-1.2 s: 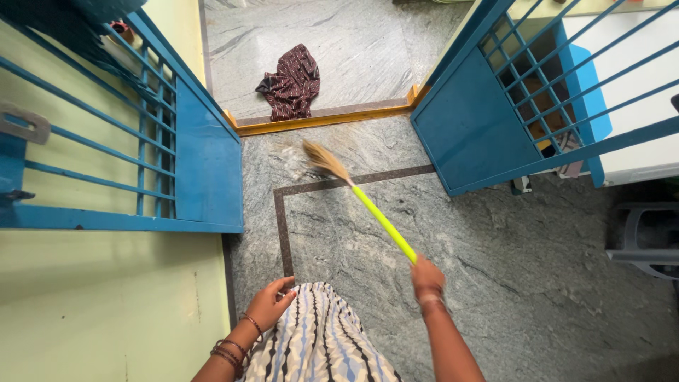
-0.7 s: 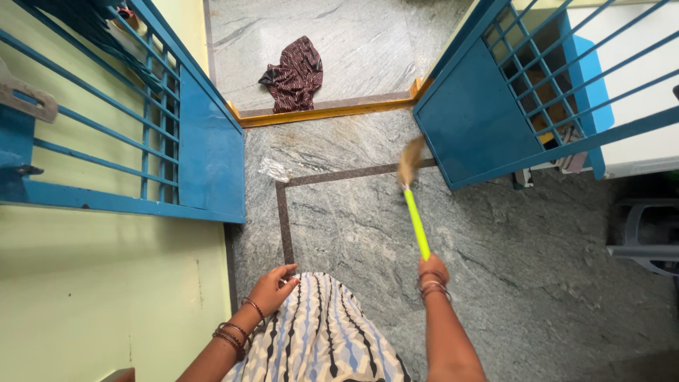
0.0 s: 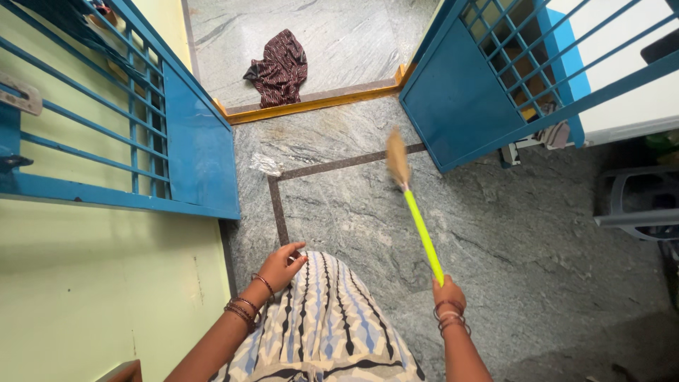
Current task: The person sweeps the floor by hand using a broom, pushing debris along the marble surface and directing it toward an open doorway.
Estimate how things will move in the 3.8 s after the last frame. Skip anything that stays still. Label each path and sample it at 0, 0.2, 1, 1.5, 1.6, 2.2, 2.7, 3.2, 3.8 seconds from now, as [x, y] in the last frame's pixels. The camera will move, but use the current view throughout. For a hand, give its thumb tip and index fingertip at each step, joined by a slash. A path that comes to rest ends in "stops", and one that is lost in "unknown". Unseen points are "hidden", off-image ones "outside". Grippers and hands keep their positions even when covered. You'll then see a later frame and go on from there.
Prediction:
grass broom with neon green handle: [412, 206] [406, 223] [427, 146] [407, 149] [417, 140] [351, 147] [389, 167] [339, 166] [393, 201]
left hand: [305, 259]/[304, 245] [306, 263]/[305, 248] [312, 250]/[310, 238] [316, 235]/[314, 224] [316, 238]/[313, 226] [314, 241]/[311, 229] [306, 237]/[307, 220] [335, 291]/[356, 266] [353, 246]/[364, 212]
right hand: [432, 274]/[442, 277] [419, 278]/[430, 280] [437, 190]/[445, 191] [445, 209]/[455, 209] [446, 200]/[457, 200] [392, 193]/[400, 190] [411, 218]/[422, 221] [378, 219]/[388, 216] [397, 258]/[402, 256]

